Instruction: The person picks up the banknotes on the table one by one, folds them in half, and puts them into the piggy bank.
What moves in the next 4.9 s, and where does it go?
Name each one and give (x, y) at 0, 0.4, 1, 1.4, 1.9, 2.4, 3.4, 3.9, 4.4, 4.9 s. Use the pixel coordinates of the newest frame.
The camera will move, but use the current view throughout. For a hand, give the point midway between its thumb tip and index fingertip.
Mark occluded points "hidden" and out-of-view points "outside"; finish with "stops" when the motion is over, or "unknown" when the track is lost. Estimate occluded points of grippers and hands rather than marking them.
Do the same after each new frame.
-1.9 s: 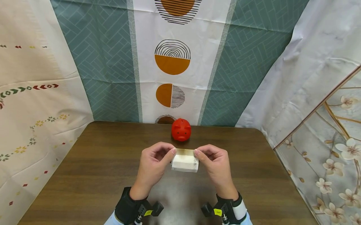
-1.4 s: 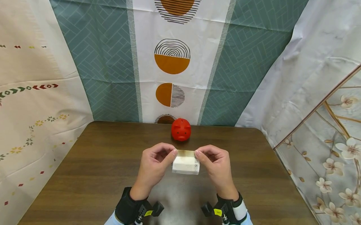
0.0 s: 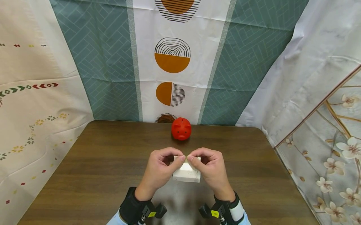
folded 20 yuan banknote: (187, 170) (186, 170) (186, 168) (187, 165) (187, 164) (187, 162) (185, 167) stops
left hand: (183, 158) (184, 159) (181, 156) (178, 153) (177, 151) (175, 150) (180, 154) (181, 155) (182, 156) (184, 158)
right hand: (188, 158) (186, 159) (190, 157) (193, 155) (194, 154) (196, 151) (192, 155) (190, 156) stops

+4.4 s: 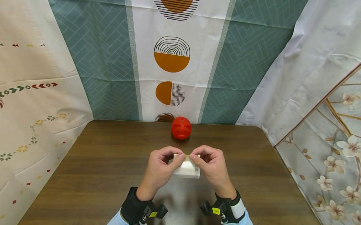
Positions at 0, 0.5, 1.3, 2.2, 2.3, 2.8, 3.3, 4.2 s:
folded 20 yuan banknote: (187, 167) (187, 168) (188, 170) (186, 166) (187, 166) (187, 163) (189, 160) (186, 159)
right hand: (190, 156) (189, 157) (187, 158) (192, 155) (192, 155) (195, 153) (194, 148) (186, 151)

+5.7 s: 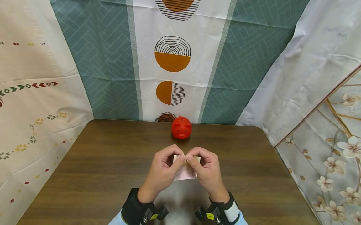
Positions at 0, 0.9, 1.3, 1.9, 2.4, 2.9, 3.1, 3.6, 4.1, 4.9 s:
folded 20 yuan banknote: (186, 169) (185, 166) (183, 165) (184, 169) (185, 169) (184, 170) (184, 168) (183, 156) (186, 157) (186, 165)
left hand: (183, 158) (176, 156) (174, 154) (178, 157) (181, 158) (182, 160) (183, 158) (184, 155) (177, 149) (183, 157)
right hand: (186, 158) (191, 156) (193, 155) (190, 157) (188, 158) (185, 160) (188, 155) (184, 151) (186, 153) (184, 157)

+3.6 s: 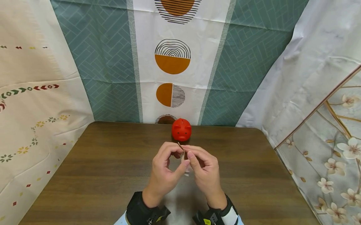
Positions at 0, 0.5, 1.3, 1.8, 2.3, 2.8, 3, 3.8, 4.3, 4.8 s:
folded 20 yuan banknote: (183, 157) (186, 159) (186, 166) (185, 165) (186, 164) (186, 163) (185, 162) (182, 147) (187, 162) (188, 170)
left hand: (184, 156) (177, 150) (183, 158) (181, 156) (178, 155) (175, 153) (174, 153) (186, 156) (179, 153) (184, 161)
right hand: (184, 153) (185, 154) (184, 158) (187, 156) (190, 154) (193, 154) (194, 154) (186, 152) (190, 155) (186, 161)

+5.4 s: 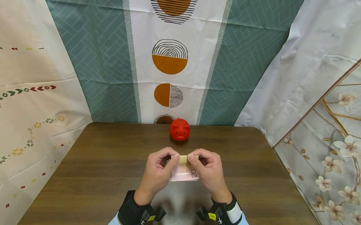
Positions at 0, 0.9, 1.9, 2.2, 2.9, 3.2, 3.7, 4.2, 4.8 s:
folded 20 yuan banknote: (184, 169) (184, 165) (185, 159) (185, 162) (184, 165) (184, 166) (185, 165) (184, 163) (184, 162)
left hand: (177, 158) (172, 154) (172, 156) (174, 159) (182, 162) (182, 164) (180, 161) (176, 158) (173, 157)
right hand: (188, 158) (192, 154) (197, 156) (194, 160) (185, 163) (184, 164) (186, 162) (188, 159) (190, 157)

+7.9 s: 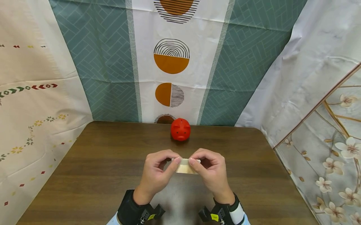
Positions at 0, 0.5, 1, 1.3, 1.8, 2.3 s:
left hand: (180, 161) (177, 160) (176, 160) (173, 158) (177, 160) (180, 162)

